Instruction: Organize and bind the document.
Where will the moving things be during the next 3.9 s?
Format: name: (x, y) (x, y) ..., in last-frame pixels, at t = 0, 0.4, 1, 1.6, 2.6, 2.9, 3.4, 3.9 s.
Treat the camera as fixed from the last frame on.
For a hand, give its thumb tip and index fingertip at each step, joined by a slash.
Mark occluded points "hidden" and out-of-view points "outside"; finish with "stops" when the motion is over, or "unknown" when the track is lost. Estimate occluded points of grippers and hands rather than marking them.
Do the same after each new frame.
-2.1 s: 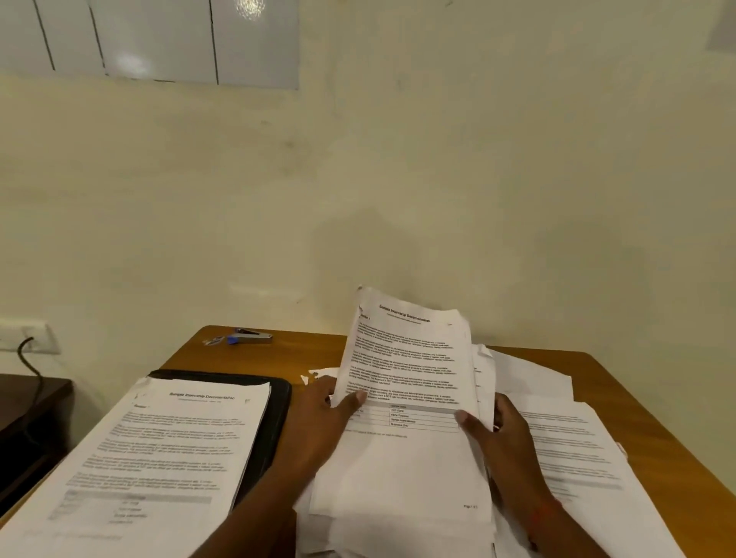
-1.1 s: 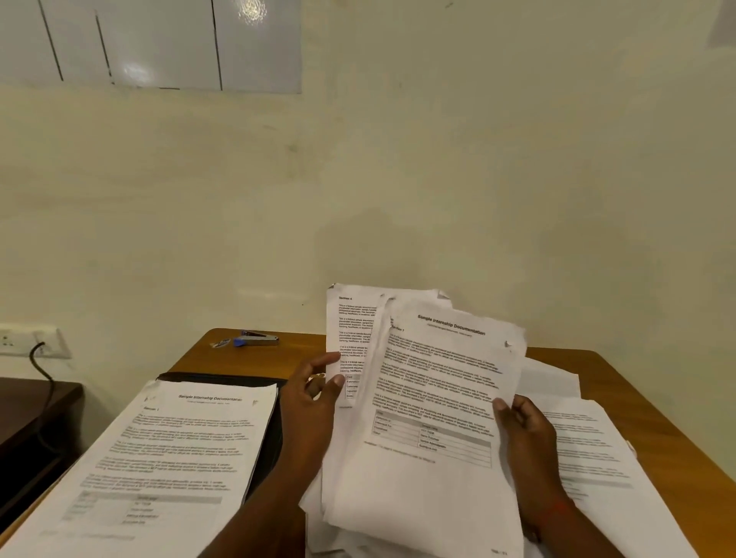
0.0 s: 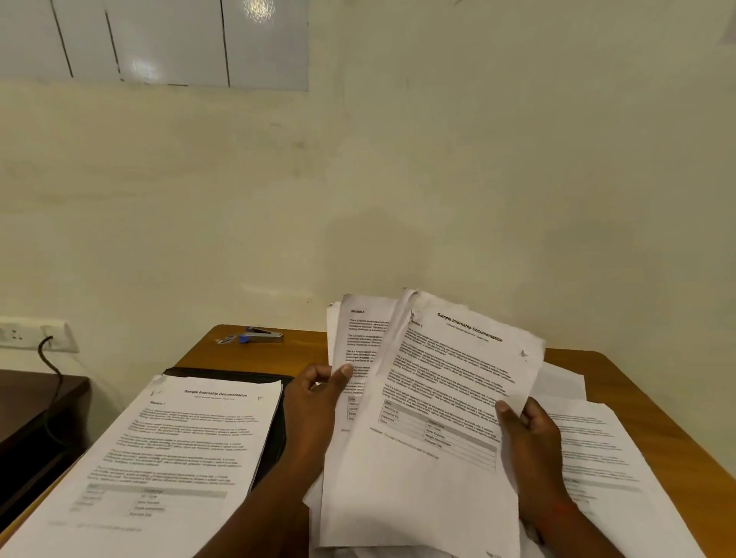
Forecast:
stack of printed documents: (428, 414) (432, 415) (419, 424) (423, 389) (412, 353) (406, 358) (379, 419) (375, 413)
left hand: (350, 370)/(344, 381) (358, 374)/(343, 365) (364, 380)/(362, 368) (355, 333)/(342, 315) (370, 382)/(352, 358) (366, 383)/(352, 354) (338, 401)/(335, 387) (331, 397)/(329, 382)
right hand: (498, 404)/(497, 392) (502, 405)/(500, 393) (468, 406)/(479, 384) (473, 381)/(484, 354) (445, 421)/(456, 392) (441, 432)/(449, 403) (470, 424)/(478, 422) (471, 434)/(500, 425)

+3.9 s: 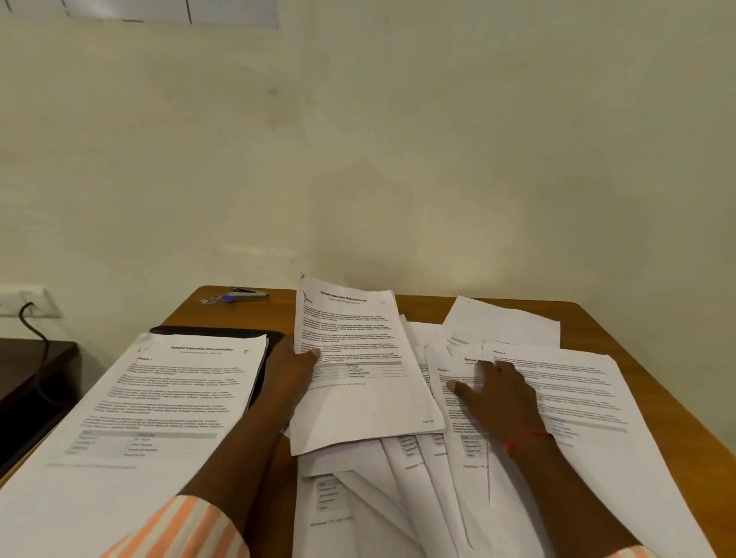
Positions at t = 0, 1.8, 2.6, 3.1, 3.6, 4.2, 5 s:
stack of printed documents: (359, 362) (295, 307) (306, 300) (344, 300) (383, 357) (416, 395) (407, 320)
loose printed sheet: hidden (349, 366) (345, 354) (400, 221) (495, 380) hidden hidden
left hand: (316, 348)/(314, 335) (282, 337)/(299, 329) (291, 344)/(286, 349) (319, 322)/(321, 310) (342, 337)/(345, 323) (369, 357)/(368, 344) (343, 316)/(326, 292)
right hand: (449, 377)/(477, 370) (363, 429)/(382, 378) (376, 348)/(401, 338) (436, 248)/(438, 241) (499, 342)/(494, 336) (472, 355)/(466, 343) (467, 336)/(475, 320)

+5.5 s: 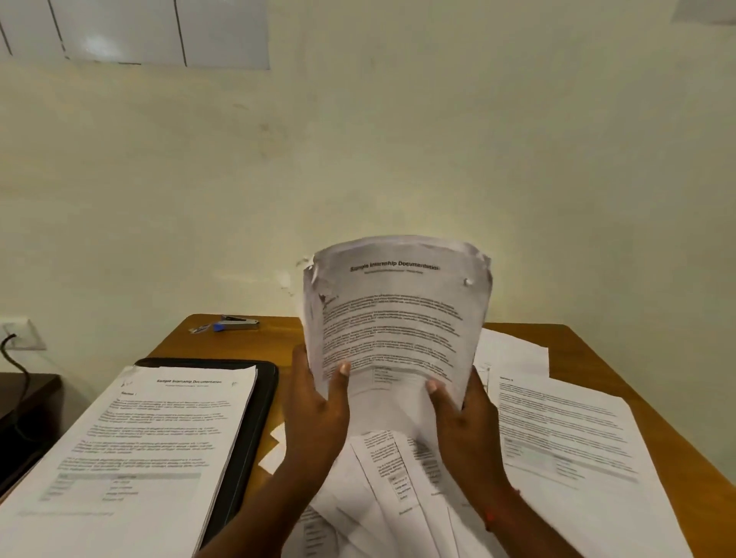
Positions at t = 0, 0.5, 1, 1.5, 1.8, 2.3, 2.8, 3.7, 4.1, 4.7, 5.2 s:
stack of printed documents: (393, 339) (354, 364) (352, 379) (353, 374) (355, 371) (322, 362) (314, 355) (324, 345) (331, 346) (351, 361) (346, 365)
loose printed sheet: (513, 354) (513, 354) (463, 347) (465, 349) (444, 305) (423, 429) (442, 362) (451, 344) (426, 410) (402, 452) (378, 458)
printed sheet with table: (575, 454) (575, 454) (575, 454) (575, 454) (575, 454) (575, 454) (575, 454) (575, 454) (575, 454) (575, 454) (512, 506)
left hand: (349, 360)/(327, 341) (319, 360)/(306, 334) (315, 380)/(309, 362) (316, 374)/(310, 358) (318, 371)/(313, 357) (288, 372)/(280, 358) (287, 371)/(278, 361) (294, 368)/(285, 353) (297, 362)/(288, 348) (319, 372)/(315, 354) (313, 371)/(310, 350)
right hand: (430, 382)/(439, 361) (433, 380)/(435, 381) (462, 352)/(475, 330) (465, 341)/(469, 324) (485, 265)/(488, 266) (458, 419)/(463, 398) (495, 402)/(500, 388) (506, 390)/(514, 381) (468, 413)/(478, 388) (447, 420)/(477, 404) (415, 420)/(441, 396)

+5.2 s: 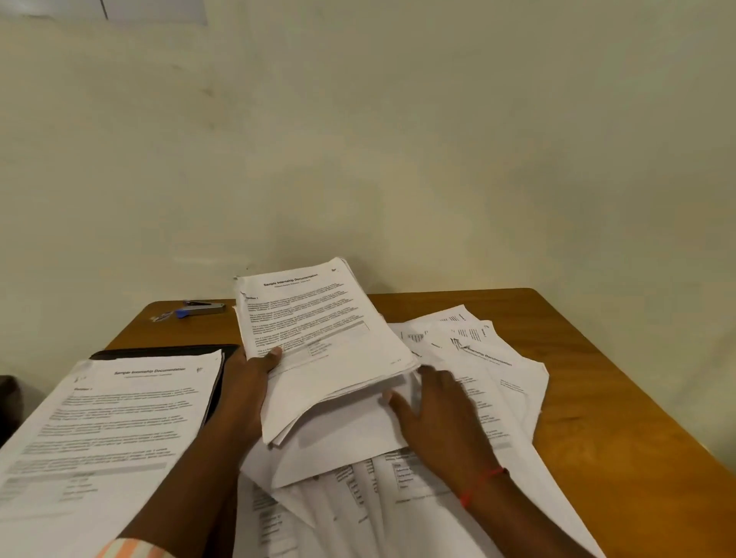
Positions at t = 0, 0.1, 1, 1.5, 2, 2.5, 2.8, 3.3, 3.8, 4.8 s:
stack of printed documents: (316, 343) (313, 339) (293, 330) (312, 336) (342, 354) (369, 371) (389, 389) (388, 395) (364, 353) (371, 389)
loose printed sheet: (345, 431) (349, 431) (279, 464) stops
loose printed sheet: hidden hidden hidden hidden (461, 333) (468, 342) (473, 356) (503, 311) (530, 288) (453, 350)
printed sheet with table: (471, 466) (466, 475) (398, 477) stops
left hand: (282, 351)/(278, 330) (281, 350)/(275, 331) (266, 352)/(255, 335) (282, 353)/(278, 335) (304, 359)/(303, 344) (330, 362)/(330, 343) (350, 374)/(350, 356) (352, 380)/(355, 363) (326, 351)/(327, 332) (331, 368)/(325, 343)
right hand: (386, 391)/(412, 365) (398, 394)/(434, 372) (458, 374)/(479, 379) (461, 380)/(480, 382) (487, 343)/(496, 338) (472, 350)/(480, 334) (450, 377)/(444, 370) (542, 337)/(538, 341) (564, 335)/(571, 322) (423, 373)/(419, 375)

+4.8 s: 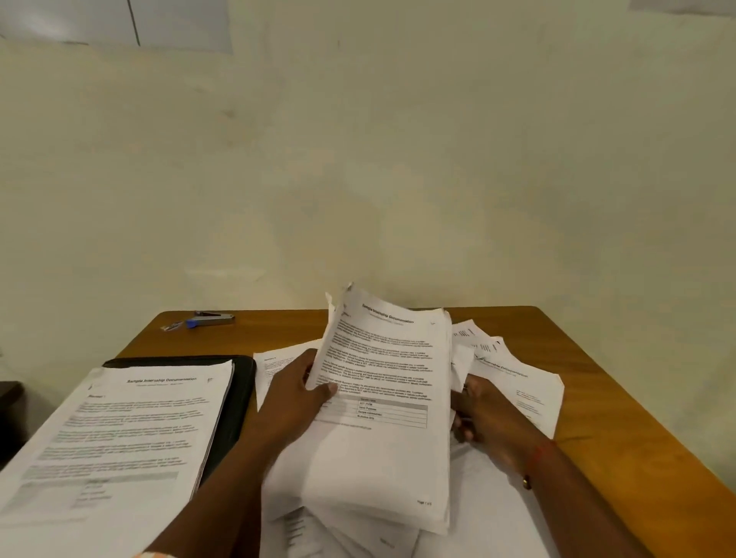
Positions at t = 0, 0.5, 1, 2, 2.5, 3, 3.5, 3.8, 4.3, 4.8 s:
stack of printed documents: (379, 403) (372, 413) (360, 327) (388, 351) (396, 349) (389, 351) (399, 347) (409, 340) (408, 335) (368, 373)
left hand: (340, 381)/(335, 356) (334, 387)/(340, 366) (302, 339)/(280, 321) (308, 263)/(303, 256) (319, 259)/(316, 237) (329, 284)/(313, 271) (349, 320)/(340, 306) (358, 319)/(347, 303) (366, 341)/(342, 321) (316, 314)/(319, 318)
right hand: (431, 388)/(427, 390) (448, 367)/(435, 367) (423, 367)/(426, 349) (442, 361)/(456, 342) (448, 366)/(461, 339) (440, 361)/(444, 340) (437, 361)/(440, 348) (444, 358)/(454, 343) (433, 366)/(443, 347) (409, 386)/(409, 362)

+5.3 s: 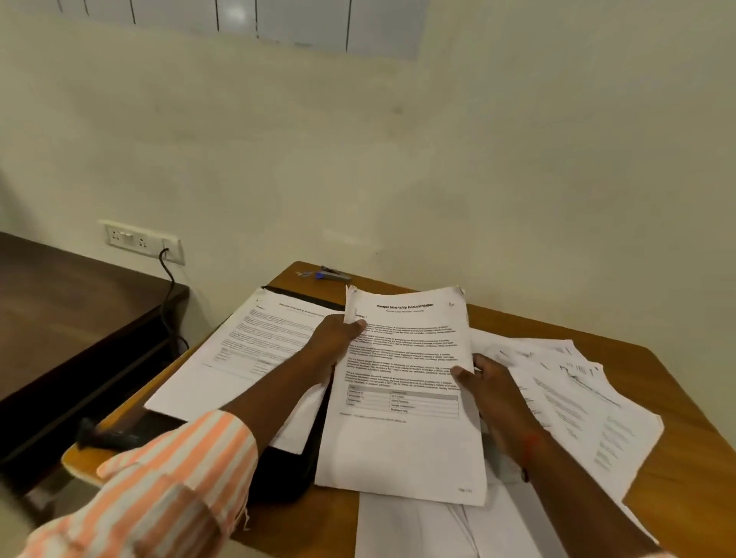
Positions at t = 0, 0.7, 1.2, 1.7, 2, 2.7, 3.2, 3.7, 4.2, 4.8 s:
stack of printed documents: (405, 389) (398, 395) (367, 379) (394, 379) (396, 388) (397, 392) (396, 394) (398, 386) (385, 393) (366, 383)
blue and silver stapler: (332, 274) (332, 274) (324, 274) (367, 263) (372, 289) (369, 301) (374, 301) (390, 278) (353, 286) (328, 275)
left hand: (364, 318)/(367, 326) (344, 318)/(348, 322) (332, 318)/(337, 326) (344, 308)/(347, 309) (352, 310)/(351, 313) (358, 313)/(356, 307) (362, 310)/(359, 309) (351, 309)/(351, 308) (340, 316)/(335, 305) (335, 318)/(329, 310)
right hand: (453, 367)/(447, 358) (392, 297)/(397, 293) (323, 277)/(331, 267) (368, 265)/(370, 263) (376, 289)/(369, 281) (363, 309)/(365, 290) (369, 307)/(371, 298) (388, 284)/(387, 277) (360, 289)/(365, 288) (346, 281)/(344, 276)

